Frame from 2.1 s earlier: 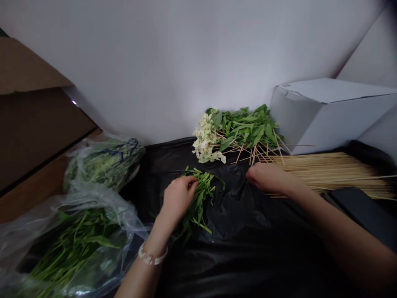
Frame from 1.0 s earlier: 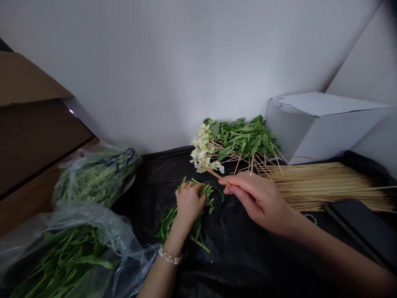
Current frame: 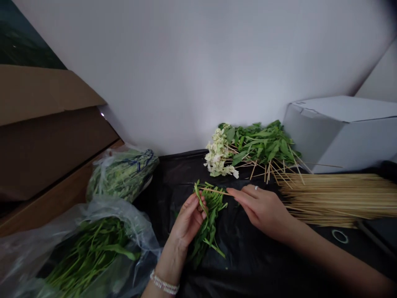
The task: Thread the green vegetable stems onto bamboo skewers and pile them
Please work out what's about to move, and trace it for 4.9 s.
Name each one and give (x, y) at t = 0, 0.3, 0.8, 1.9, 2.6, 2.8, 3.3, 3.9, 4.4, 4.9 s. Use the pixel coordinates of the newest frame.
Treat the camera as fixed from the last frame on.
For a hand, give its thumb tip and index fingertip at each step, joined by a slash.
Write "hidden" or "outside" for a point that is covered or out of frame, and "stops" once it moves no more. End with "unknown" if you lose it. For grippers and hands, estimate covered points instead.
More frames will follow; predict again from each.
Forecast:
bamboo skewer: (218, 192) (214, 200) (213, 203) (213, 203) (213, 204) (213, 204) (220, 210) (243, 180) (234, 183) (235, 181)
leafy green stem: (202, 204) (198, 210) (199, 210) (198, 212) (196, 209) (198, 210) (212, 220) (248, 214) (229, 215) (228, 214)
left hand: (199, 199)/(200, 194) (195, 202)/(196, 195) (197, 204)/(196, 198) (195, 205)/(194, 199) (195, 203)/(196, 198) (196, 204)/(196, 199) (210, 211)/(211, 206) (203, 210)/(200, 196) (206, 219)/(208, 213) (200, 200)/(203, 199)
right hand: (241, 199)/(228, 191) (239, 206)/(224, 199) (238, 208)/(223, 201) (237, 208)/(224, 202) (237, 210)/(224, 204) (236, 210)/(224, 204) (234, 212)/(222, 207) (255, 189)/(246, 188) (251, 192)/(242, 188) (250, 191)/(242, 187)

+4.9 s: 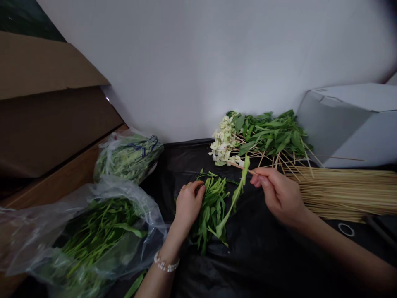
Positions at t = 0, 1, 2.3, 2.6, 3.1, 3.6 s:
bamboo skewer: (244, 169) (225, 186) (225, 188) (225, 189) (224, 191) (227, 187)
leafy green stem: (234, 200) (219, 207) (219, 208) stops
leafy green stem: hidden (201, 193) (204, 196) (204, 197) (207, 200) (210, 196)
left hand: (205, 186)/(208, 185) (199, 182)/(198, 176) (205, 185)/(203, 178) (206, 186)/(203, 178) (210, 190)/(206, 177) (219, 196)/(217, 181)
right hand: (260, 179)/(251, 175) (246, 194)/(234, 188) (244, 195)/(232, 190) (243, 195)/(232, 190) (242, 199)/(229, 194) (245, 195)/(232, 191)

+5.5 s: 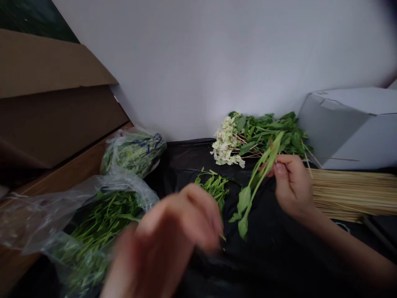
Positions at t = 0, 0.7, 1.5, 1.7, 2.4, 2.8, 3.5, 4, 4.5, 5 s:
bamboo skewer: (275, 161) (269, 156) (225, 184) (224, 184) (223, 188) (225, 186) (242, 175) (256, 166) (229, 182) (225, 185)
leafy green stem: (258, 184) (255, 183) (221, 202) (221, 202) (220, 203) (221, 206) (266, 189) (253, 187) (219, 200) hidden
leafy green stem: (254, 174) (249, 177) (213, 198) (212, 198) (213, 200) hidden hidden hidden hidden hidden
leafy green stem: hidden (207, 183) (202, 188) (203, 188) (204, 191) (208, 193) (250, 173) (243, 171) hidden hidden
left hand: (163, 223)/(195, 236) (207, 184)/(205, 184) (203, 178)/(207, 178) (203, 179)/(207, 179) (207, 184)/(205, 180) (222, 198)/(220, 183) (191, 187)/(198, 185) (194, 181)/(195, 179) (195, 178)/(197, 173) (203, 181)/(204, 178)
right hand: (276, 165)/(269, 164) (274, 168)/(266, 167) (240, 191)/(231, 190) (240, 191)/(231, 190) (238, 194)/(229, 192) (240, 192)/(231, 190) (267, 170)/(258, 170) (263, 173)/(255, 174) (244, 190)/(234, 186) (238, 193)/(230, 190)

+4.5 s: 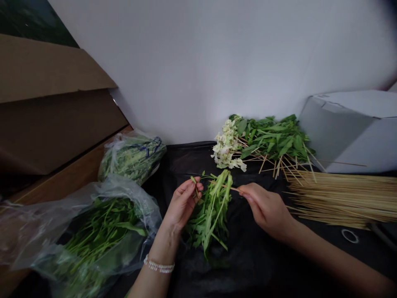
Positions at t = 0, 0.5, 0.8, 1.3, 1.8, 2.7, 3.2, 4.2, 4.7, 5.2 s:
bamboo skewer: (231, 188) (227, 191) (227, 192) (227, 191) (227, 191) (235, 187) (246, 185) (243, 189) (242, 189) (233, 189)
leafy green stem: (197, 191) (202, 197) (203, 197) (201, 197) (202, 197) (218, 197) hidden hidden hidden hidden
left hand: (196, 184)/(198, 179) (204, 187)/(205, 184) (206, 189)/(207, 184) (204, 185)/(208, 184) (206, 187)/(209, 185) (190, 178)/(207, 184) (185, 180)/(190, 181) (192, 196)/(190, 192) (190, 183)/(186, 185) (192, 184)/(193, 186)
right hand: (247, 196)/(237, 193) (241, 199)/(232, 196) (241, 198)/(232, 196) (241, 198)/(232, 195) (241, 198)/(232, 196) (250, 194)/(242, 194) (256, 193)/(247, 193) (254, 195)/(245, 195) (253, 196)/(245, 197) (248, 198)/(240, 196)

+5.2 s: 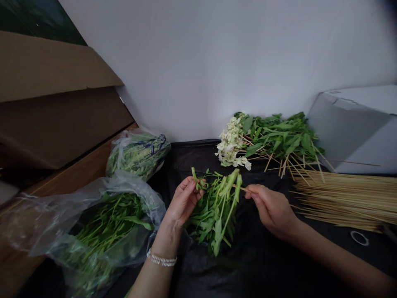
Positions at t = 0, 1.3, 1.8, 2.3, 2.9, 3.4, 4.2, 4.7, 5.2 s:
bamboo skewer: (238, 187) (232, 191) stops
leafy green stem: (197, 185) (207, 191) (207, 191) (207, 191) (208, 191) (208, 191) (210, 192) (212, 193) (214, 194)
left hand: (197, 181)/(198, 183) (209, 186)/(208, 181) (208, 186)/(204, 180) (209, 186)/(205, 179) (209, 186)/(204, 175) (210, 186)/(204, 175) (211, 187)/(206, 176) (214, 190)/(209, 176) (216, 191)/(212, 177)
right hand: (254, 196)/(245, 193) (246, 198)/(238, 196) (245, 199)/(237, 197) (246, 198)/(238, 196) (246, 199)/(238, 197) (246, 199)/(238, 196) (246, 199)/(237, 196) stops

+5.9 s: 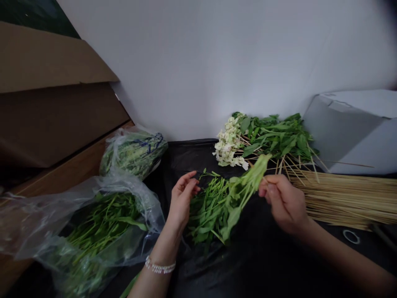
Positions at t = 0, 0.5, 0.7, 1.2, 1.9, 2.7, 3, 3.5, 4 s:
bamboo skewer: (262, 176) (261, 178) (261, 179) (257, 180) (241, 187) (231, 192) stops
leafy green stem: hidden hidden (198, 184) (190, 195) (198, 183) (205, 189) (204, 189) (207, 191) (205, 188)
left hand: (196, 179)/(196, 173) (202, 189)/(205, 186) (193, 189)/(201, 190) (186, 187)/(188, 180) (199, 181)/(195, 177) (206, 188)/(203, 180) (209, 189)/(205, 182) (207, 189)/(209, 181) (206, 186)/(206, 179)
right hand: (268, 187)/(260, 186) (266, 188)/(260, 190) (266, 189)/(258, 189) (264, 190)/(256, 188) (252, 195)/(245, 195) (243, 200)/(234, 198) stops

